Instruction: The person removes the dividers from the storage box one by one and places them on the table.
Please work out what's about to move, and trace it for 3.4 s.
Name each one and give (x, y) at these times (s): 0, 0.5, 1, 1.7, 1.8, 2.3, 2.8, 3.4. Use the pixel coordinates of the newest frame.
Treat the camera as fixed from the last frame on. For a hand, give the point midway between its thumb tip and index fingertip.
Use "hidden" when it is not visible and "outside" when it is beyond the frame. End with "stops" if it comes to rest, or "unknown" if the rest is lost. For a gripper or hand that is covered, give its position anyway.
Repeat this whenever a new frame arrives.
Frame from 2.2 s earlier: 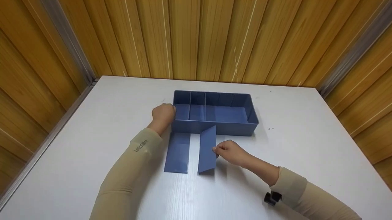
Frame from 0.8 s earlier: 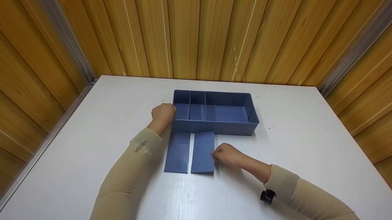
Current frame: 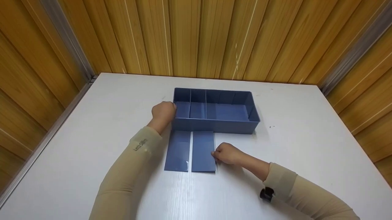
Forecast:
right hand: (219, 160) (219, 160) (218, 160) (216, 159) (215, 159) (216, 144) (219, 132) (217, 116)

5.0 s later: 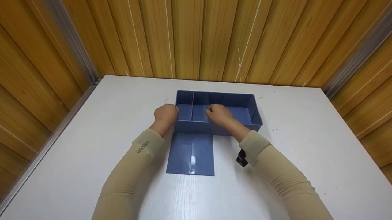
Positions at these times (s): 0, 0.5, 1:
right hand: (211, 115) (214, 110) (215, 106)

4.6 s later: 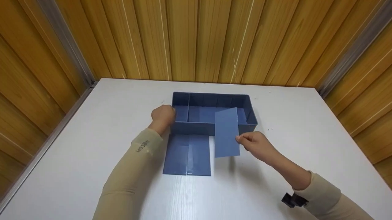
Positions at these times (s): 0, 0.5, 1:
blue plastic divider: (227, 133) (228, 148) (227, 152)
right hand: (245, 146) (244, 159) (243, 162)

